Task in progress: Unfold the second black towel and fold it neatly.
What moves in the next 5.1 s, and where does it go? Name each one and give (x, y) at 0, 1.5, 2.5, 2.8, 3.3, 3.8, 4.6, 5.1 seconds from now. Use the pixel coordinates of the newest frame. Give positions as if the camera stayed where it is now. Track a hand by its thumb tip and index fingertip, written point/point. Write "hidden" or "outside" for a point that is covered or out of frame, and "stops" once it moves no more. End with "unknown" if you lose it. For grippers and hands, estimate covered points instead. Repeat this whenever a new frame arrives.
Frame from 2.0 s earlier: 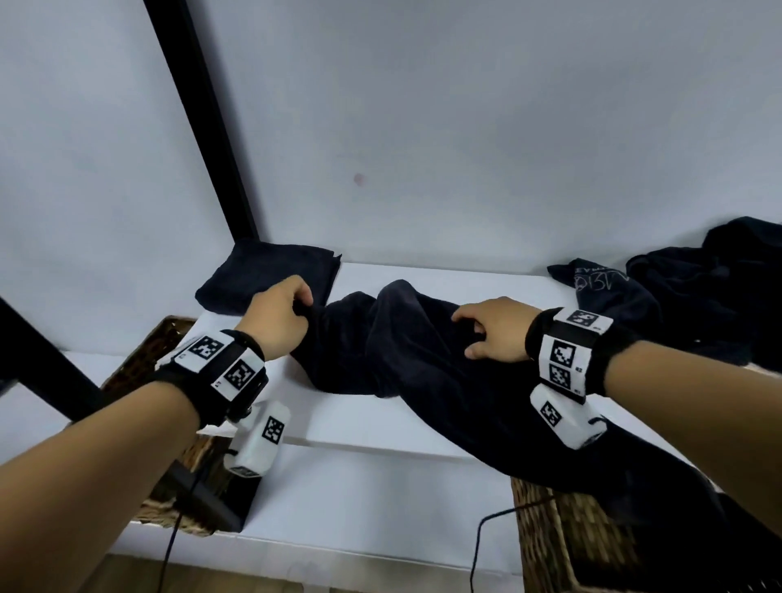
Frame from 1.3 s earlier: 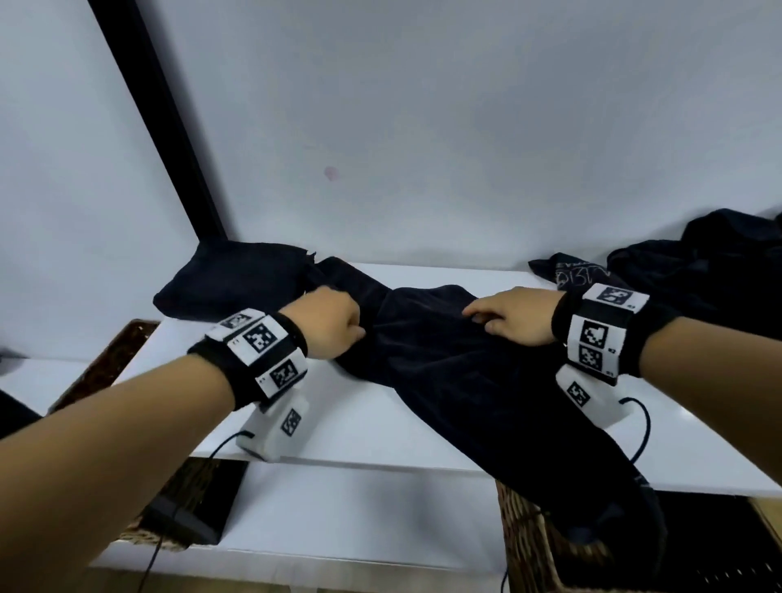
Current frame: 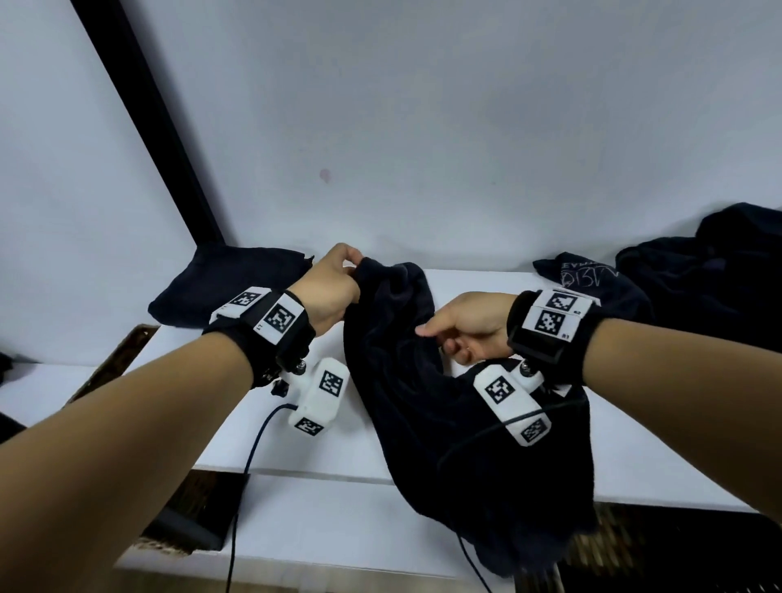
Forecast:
black towel with white logo: (452, 428) (453, 406) (464, 401) (460, 396) (461, 401) (459, 417) (446, 467) (432, 561)
left hand: (345, 301)/(368, 265) (335, 269)/(363, 270) (368, 337)/(369, 290) (348, 354)/(371, 291) (367, 339)/(377, 279) (336, 471)/(329, 471) outside outside
right hand: (419, 336)/(425, 335) (489, 290)/(483, 302) (512, 260)/(512, 273) (531, 270)/(541, 276) (499, 317)/(499, 292) (594, 447)/(621, 457) outside outside

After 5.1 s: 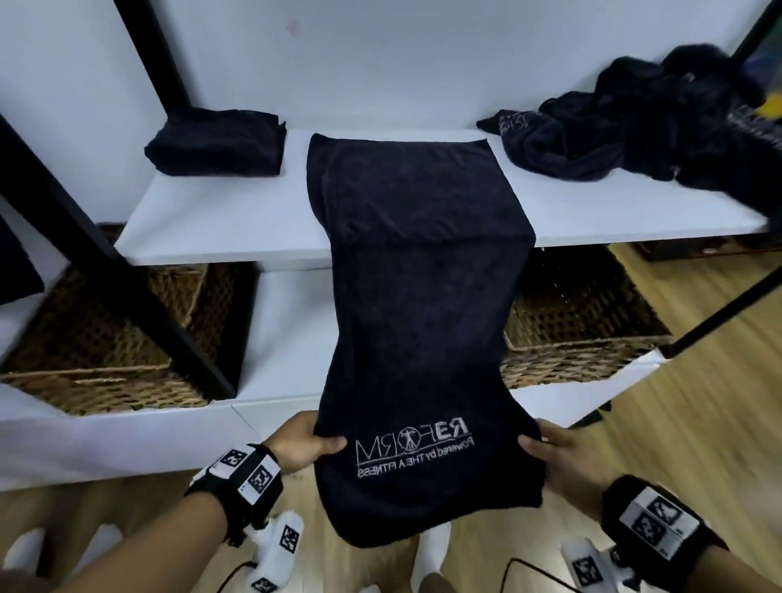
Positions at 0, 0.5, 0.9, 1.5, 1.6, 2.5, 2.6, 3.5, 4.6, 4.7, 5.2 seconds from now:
black towel with white logo: (422, 318) (417, 282) (422, 239) (429, 223) (423, 221) (416, 232) (416, 229) (422, 180) (426, 192) (426, 197) (419, 201)
left hand: (349, 448)/(356, 427) (307, 350)/(291, 326) (285, 263)/(297, 218) (306, 83)/(313, 84) (311, 95)/(314, 101) (321, 140)/(322, 136) (320, 142)/(322, 137) (301, 201)/(295, 207) (282, 224)/(287, 234) (293, 238)/(292, 242) (305, 274)/(299, 264)
right hand: (515, 440)/(504, 427) (569, 337)/(552, 294) (572, 187)/(563, 208) (512, 105)/(511, 114) (494, 118)/(496, 127) (473, 147)/(476, 139) (472, 142)/(477, 135) (539, 195)/(546, 206) (562, 222)/(566, 240) (563, 225)/(556, 249) (538, 185)/(542, 197)

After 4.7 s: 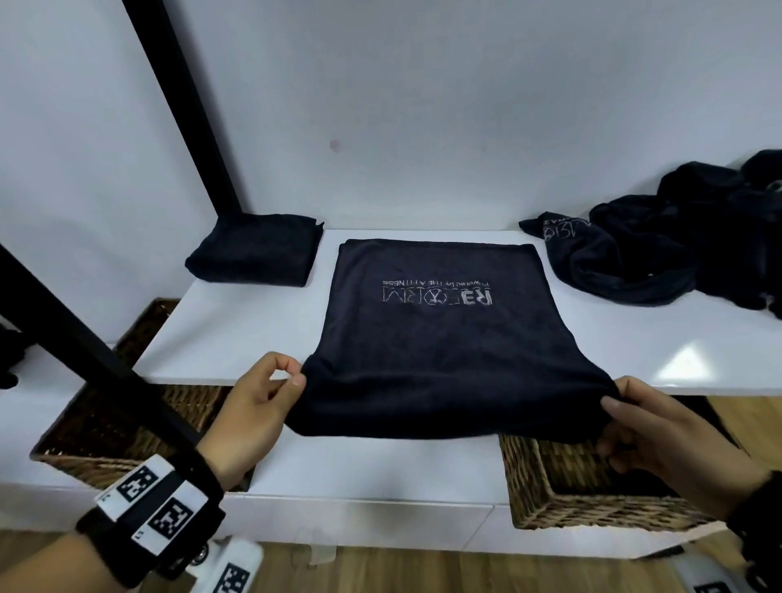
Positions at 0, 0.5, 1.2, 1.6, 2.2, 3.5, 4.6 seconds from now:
black towel with white logo: (446, 342) (443, 332) (437, 348) (435, 342) (433, 318) (430, 356) (439, 325)
left hand: (301, 375)/(299, 380) (311, 411)/(304, 401) (308, 418)/(299, 403) (301, 428)/(294, 405) (301, 408)/(300, 385) (297, 415)/(309, 401) (298, 285)/(306, 301)
right hand: (607, 415)/(603, 420) (578, 346)/(584, 355) (352, 247)/(360, 246) (354, 242)/(359, 241) (383, 243)/(393, 240) (598, 485)/(584, 444) (585, 299)/(584, 305)

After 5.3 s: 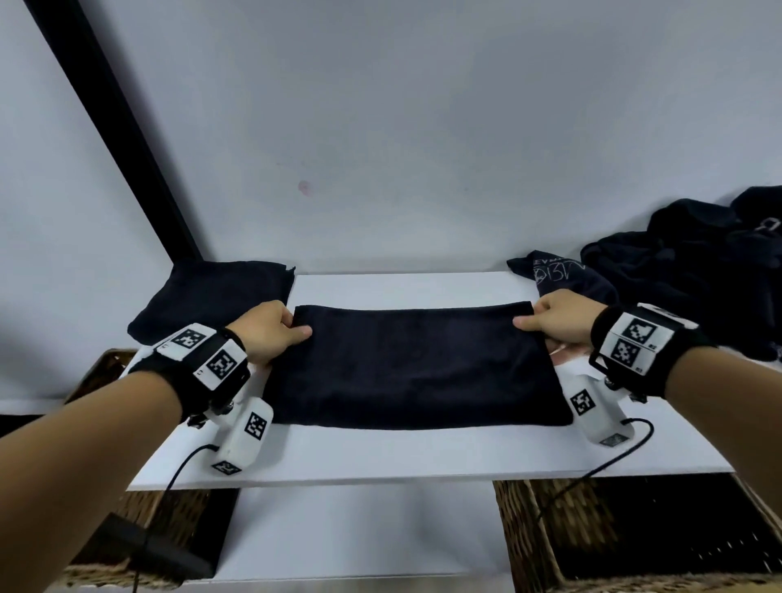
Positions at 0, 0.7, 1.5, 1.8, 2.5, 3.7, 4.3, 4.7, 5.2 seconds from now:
black towel with white logo: (418, 367) (419, 369) (432, 374) (425, 397) (383, 375) (358, 378) (366, 370) (359, 370) (240, 296)
left hand: (307, 327)/(292, 332) (321, 448)/(326, 382) (356, 493)/(354, 419) (394, 554)/(393, 454) (372, 416)/(397, 394) (261, 386)/(262, 408) (273, 382)/(257, 392) (244, 344)/(230, 337) (141, 249)/(138, 239)
right hand: (515, 323)/(535, 326) (539, 413)/(563, 398) (548, 431)/(588, 431) (502, 510)/(541, 488) (480, 481)/(472, 362) (357, 328)/(368, 326) (400, 348)/(414, 354) (373, 346)/(370, 347) (244, 286)/(248, 283)

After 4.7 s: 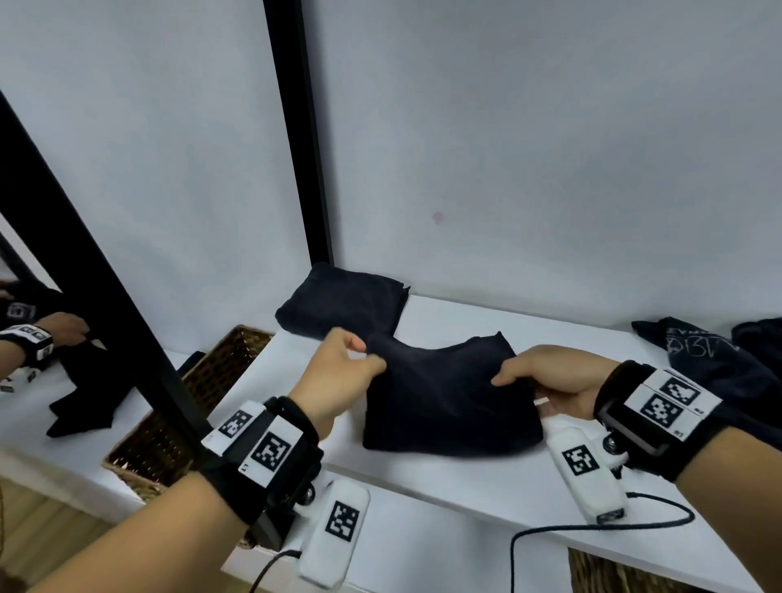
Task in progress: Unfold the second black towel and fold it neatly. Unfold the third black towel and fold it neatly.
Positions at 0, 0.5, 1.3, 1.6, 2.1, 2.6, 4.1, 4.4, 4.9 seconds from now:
black towel with white logo: (450, 397) (342, 284) (340, 293) (354, 295) (353, 279) stops
black towel with white logo: (715, 361) (715, 361) (715, 361) (715, 361) (715, 361) (692, 405) (526, 313) (522, 324) (519, 340)
left hand: (375, 349)/(365, 339) (300, 250)/(298, 242) (350, 284)/(356, 270) (352, 286)/(356, 273) (581, 308)/(582, 300) outside (608, 275)/(588, 270) (523, 260)/(511, 258) (469, 240)/(477, 243)
right hand: (488, 379)/(479, 379) (373, 297)/(374, 294) (355, 299)/(364, 279) (392, 307)/(402, 281) outside outside (688, 309)/(693, 285) (655, 296)/(662, 294) (750, 383)/(774, 390)

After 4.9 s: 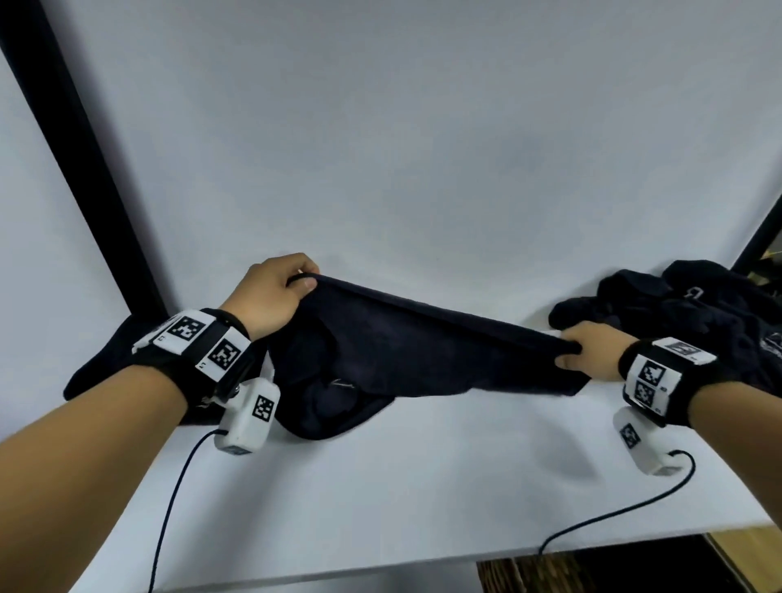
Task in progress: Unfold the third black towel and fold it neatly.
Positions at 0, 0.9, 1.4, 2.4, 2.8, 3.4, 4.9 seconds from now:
black towel with white logo: (397, 355) (476, 352) (426, 361) (395, 353) (394, 304) (435, 240) (403, 431)
left hand: (311, 279)/(319, 282) (497, 357)/(479, 314) (447, 304)/(450, 298) (333, 317)/(340, 298) (309, 221)/(332, 200) outside (383, 478)/(365, 484)
right hand: (556, 359)/(570, 362) (508, 276)/(516, 277) (467, 331)/(455, 301) (519, 352)/(519, 333) (536, 267)/(515, 256) (629, 60)/(614, 59) (449, 466)/(435, 449)

